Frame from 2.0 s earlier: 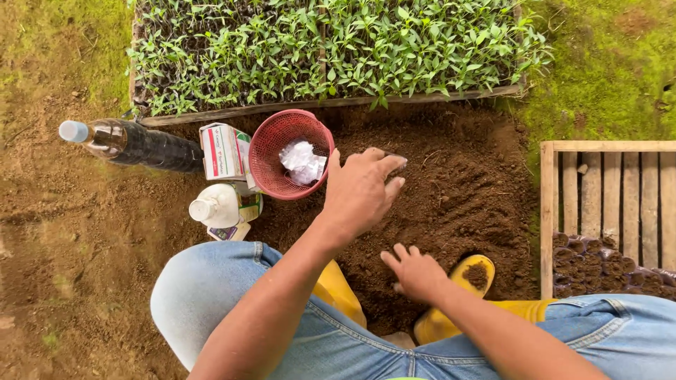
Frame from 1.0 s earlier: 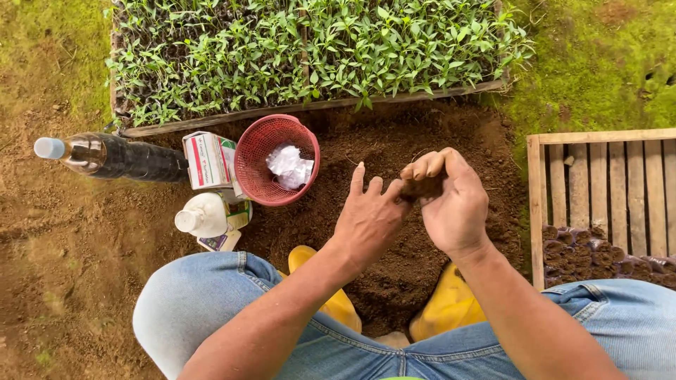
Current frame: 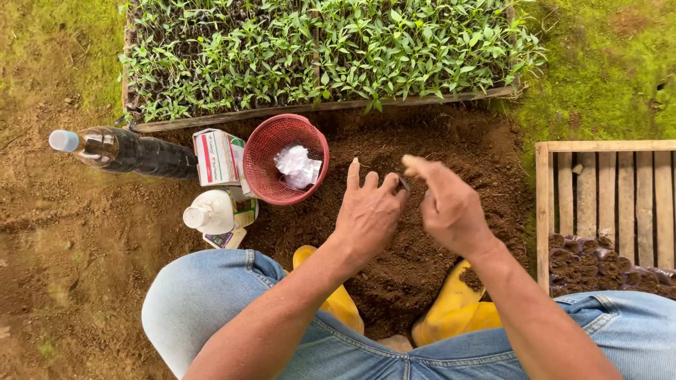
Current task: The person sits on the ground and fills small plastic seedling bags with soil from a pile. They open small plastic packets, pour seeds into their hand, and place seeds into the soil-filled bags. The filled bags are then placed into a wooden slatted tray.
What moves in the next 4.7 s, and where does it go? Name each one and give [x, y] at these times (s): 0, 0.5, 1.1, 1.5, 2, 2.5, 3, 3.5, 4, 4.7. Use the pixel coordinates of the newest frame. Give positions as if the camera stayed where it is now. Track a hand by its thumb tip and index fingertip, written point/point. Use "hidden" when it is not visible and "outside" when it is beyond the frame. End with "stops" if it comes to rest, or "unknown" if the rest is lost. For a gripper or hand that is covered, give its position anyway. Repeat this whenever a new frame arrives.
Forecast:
small clear plastic seedling bag with soil: [404, 186] [402, 195] [404, 186] [396, 188] [385, 187] [391, 190] [392, 190] [393, 190] [395, 185] [388, 185]
left hand: [388, 205]/[397, 196] [397, 212]/[402, 208] [378, 171]/[407, 187] [378, 169]/[407, 180] [370, 161]/[400, 176] [375, 160]/[408, 182] [379, 160]/[408, 185] [380, 158]/[406, 188] [381, 154]/[409, 183] [368, 144]/[397, 178]
right hand: [431, 186]/[408, 154] [398, 207]/[386, 181] [402, 192]/[398, 164] [399, 200]/[394, 161] [402, 201]/[393, 171] [410, 191]/[395, 161] [411, 195]/[392, 165] [411, 196]/[387, 162] [410, 192]/[396, 159] [415, 188]/[385, 161]

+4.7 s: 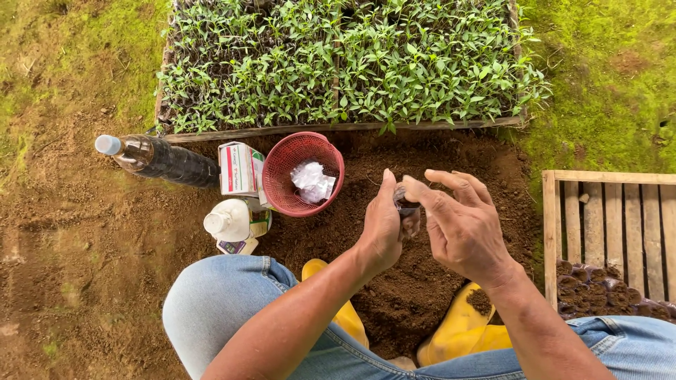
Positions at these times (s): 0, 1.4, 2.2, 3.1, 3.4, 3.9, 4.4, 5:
small clear plastic seedling bag with soil: [405, 202] [406, 205] [408, 204] [403, 202] [402, 200] [388, 176] [378, 171] [400, 201]
left hand: [386, 162]/[413, 195] [391, 172]/[413, 201] [396, 172]/[419, 202] [388, 173]/[418, 200] [388, 171]/[418, 197] [368, 148]/[406, 165] [358, 149]/[395, 162] [379, 173]/[415, 195]
right hand: [431, 204]/[405, 178] [433, 209]/[405, 174] [418, 203]/[411, 195] [467, 191]/[471, 176] [467, 181]/[459, 159] [425, 222]/[416, 206] [395, 300]/[390, 291] [487, 167]/[487, 198]

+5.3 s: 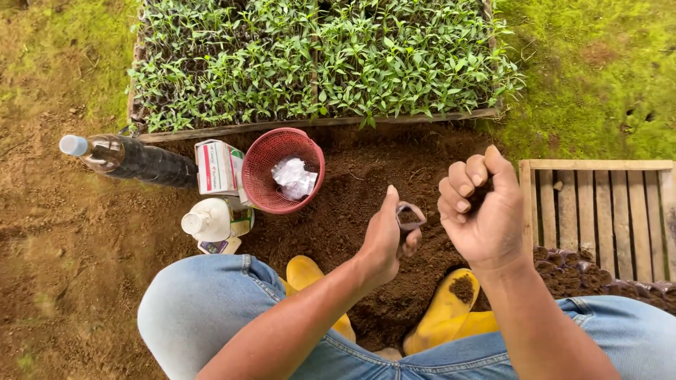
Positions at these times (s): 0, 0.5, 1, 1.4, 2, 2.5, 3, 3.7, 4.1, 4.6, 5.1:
small clear plastic seedling bag with soil: [409, 221] [417, 225] [420, 226] [420, 225] [418, 224] [402, 201] stops
left hand: [390, 190]/[423, 219] [401, 191]/[427, 226] [404, 191]/[426, 229] [405, 189]/[427, 228] [404, 188]/[427, 225] [386, 168]/[412, 200] [384, 167]/[415, 199] [391, 164]/[412, 197] [393, 165]/[414, 201] stops
right hand: [491, 147]/[485, 184] [468, 158]/[456, 198] [476, 162]/[461, 210] [475, 167]/[460, 214] [469, 180]/[450, 218] [427, 226]/[415, 199] [417, 226]/[399, 199] [420, 215]/[405, 190] [423, 217]/[406, 191] [433, 213]/[409, 193] [439, 209]/[414, 192]

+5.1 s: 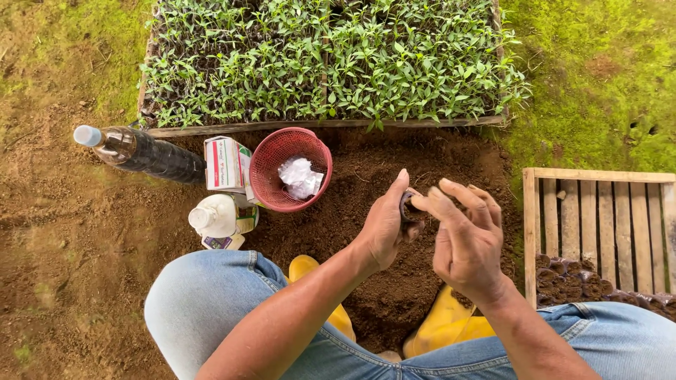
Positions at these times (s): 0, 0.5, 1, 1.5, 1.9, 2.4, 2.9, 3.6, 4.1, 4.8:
small clear plastic seedling bag with soil: [410, 207] [410, 208] [409, 207] [384, 162] [382, 164] [395, 191] [409, 209] [421, 221] [399, 196] [396, 195]
left hand: [404, 173]/[422, 205] [402, 171]/[423, 204] [400, 171]/[422, 204] [360, 138]/[395, 157] [364, 134]/[397, 159] [383, 162]/[408, 180] [400, 182]/[419, 199] [416, 190]/[433, 217] [386, 166]/[409, 185] [382, 165]/[406, 187]
right hand: [449, 212]/[426, 194] [442, 217]/[418, 198] [450, 220]/[418, 202] [402, 240]/[394, 225] [394, 292]/[395, 286] [462, 170]/[453, 187] [494, 157]/[480, 170] [479, 184]/[455, 210] [407, 240]/[404, 182] [405, 240]/[396, 196]

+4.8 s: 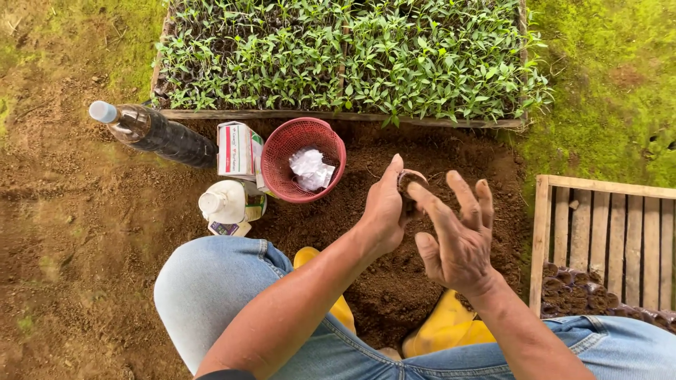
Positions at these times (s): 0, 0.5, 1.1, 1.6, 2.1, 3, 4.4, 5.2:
small clear plastic seedling bag with soil: [411, 190] [413, 188] [412, 190] [407, 191] [423, 192] outside [634, 309] [622, 308]
left hand: [398, 159]/[421, 182] [401, 156]/[427, 180] [396, 154]/[423, 182] [398, 156]/[424, 186] [404, 163]/[438, 164] [393, 184]/[394, 188] [394, 193]/[389, 205] [390, 194]/[388, 205]
right hand: [420, 235]/[415, 190] [427, 227]/[413, 193] [426, 222]/[417, 186] [418, 222]/[407, 188] [415, 203]/[428, 171] outside [626, 310]/[626, 297] [629, 321]/[619, 304]

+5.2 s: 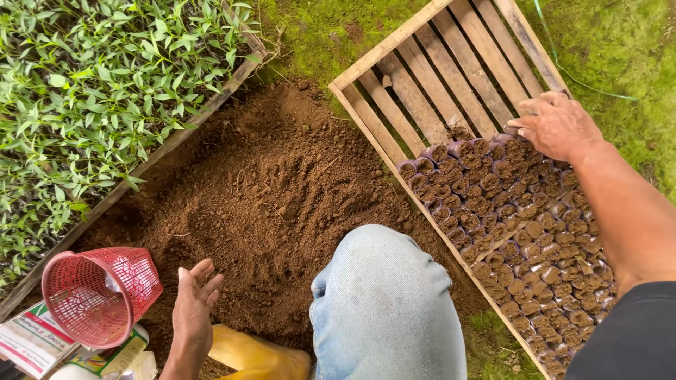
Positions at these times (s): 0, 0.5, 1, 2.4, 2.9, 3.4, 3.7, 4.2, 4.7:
left hand: [179, 270]/[208, 260] [179, 272]/[207, 261] [180, 274]/[207, 262] outside/[35, 361] [92, 304]/[103, 306] [127, 270]/[131, 273] [132, 271]/[127, 282] [115, 276]/[113, 282] [100, 293]/[116, 284]
right hand: [525, 136]/[511, 124] [554, 119]/[540, 101] [545, 146]/[526, 135] [471, 102]/[467, 87] [212, 303]/[187, 261] [289, 277]/[269, 244] [286, 286]/[266, 255] [270, 301]/[253, 267] [260, 295]/[244, 262]

